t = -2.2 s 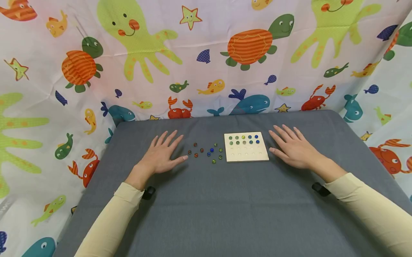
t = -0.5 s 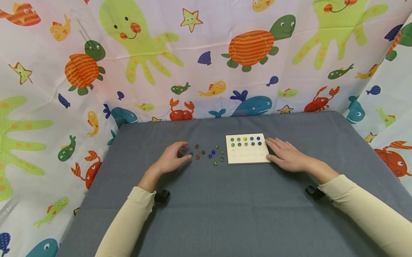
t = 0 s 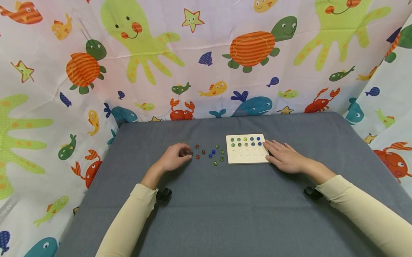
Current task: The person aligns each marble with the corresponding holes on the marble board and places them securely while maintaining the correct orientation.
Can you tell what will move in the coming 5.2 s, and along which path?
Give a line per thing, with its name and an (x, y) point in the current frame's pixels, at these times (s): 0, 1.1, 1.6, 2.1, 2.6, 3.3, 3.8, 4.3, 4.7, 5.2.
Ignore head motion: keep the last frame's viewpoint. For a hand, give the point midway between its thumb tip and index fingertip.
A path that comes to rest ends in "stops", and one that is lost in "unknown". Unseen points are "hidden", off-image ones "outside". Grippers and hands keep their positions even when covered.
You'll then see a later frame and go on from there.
red glass marble: (191, 153) (192, 154) (198, 150) (204, 149) (217, 149) (231, 148) (238, 148) (249, 149) (257, 150) (261, 150)
left hand: (193, 153) (195, 154) (200, 149) (207, 149) (218, 148) (233, 148) (240, 148) (251, 149) (258, 150) (262, 149)

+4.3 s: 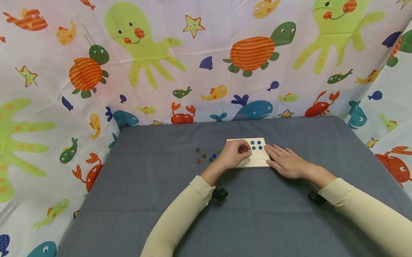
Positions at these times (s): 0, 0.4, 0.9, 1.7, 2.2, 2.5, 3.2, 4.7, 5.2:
red glass marble: (250, 152) (258, 153) (262, 153) stops
left hand: (252, 152) (259, 153) (263, 152) (263, 152) (257, 154) (248, 158) (215, 159) (202, 159) (202, 160)

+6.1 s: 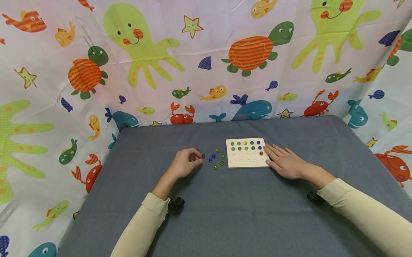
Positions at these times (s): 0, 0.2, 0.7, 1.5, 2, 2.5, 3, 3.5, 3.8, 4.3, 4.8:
red glass marble: (200, 158) (204, 157) (212, 156) (223, 156) (231, 156) (236, 157) (244, 158) (253, 158) (259, 158) (262, 158) (263, 159)
left hand: (204, 159) (207, 158) (215, 156) (226, 156) (233, 157) (240, 159) (248, 158) (256, 157) (261, 157) stops

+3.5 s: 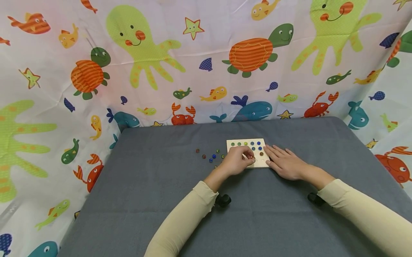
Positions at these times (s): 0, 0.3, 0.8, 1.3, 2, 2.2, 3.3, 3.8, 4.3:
red glass marble: (253, 158) (258, 158) (262, 159) stops
left hand: (255, 158) (261, 158) (264, 158) (264, 158) (249, 157) (240, 155) (201, 147) stops

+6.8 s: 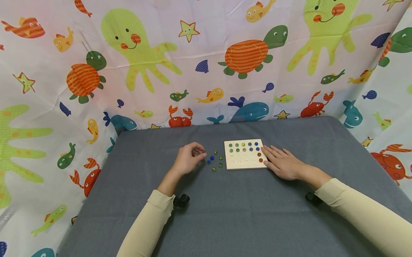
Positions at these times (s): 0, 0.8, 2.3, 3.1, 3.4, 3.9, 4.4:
red glass marble: (204, 153) (219, 153) (249, 154) stops
left hand: (207, 152) (222, 153) (251, 154) (254, 153) (254, 153) (253, 152) (239, 151)

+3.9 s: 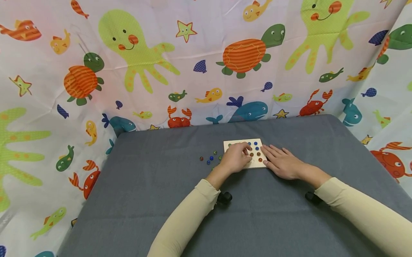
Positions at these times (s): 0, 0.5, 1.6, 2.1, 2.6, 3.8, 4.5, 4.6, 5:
red glass marble: (202, 158) (202, 158) (202, 158) (202, 158) (202, 158) (201, 158) (203, 155) (205, 155) (211, 155)
left hand: (252, 153) (237, 152) (203, 152) (203, 154) (204, 156) (204, 158) (206, 155) (207, 155) (213, 155)

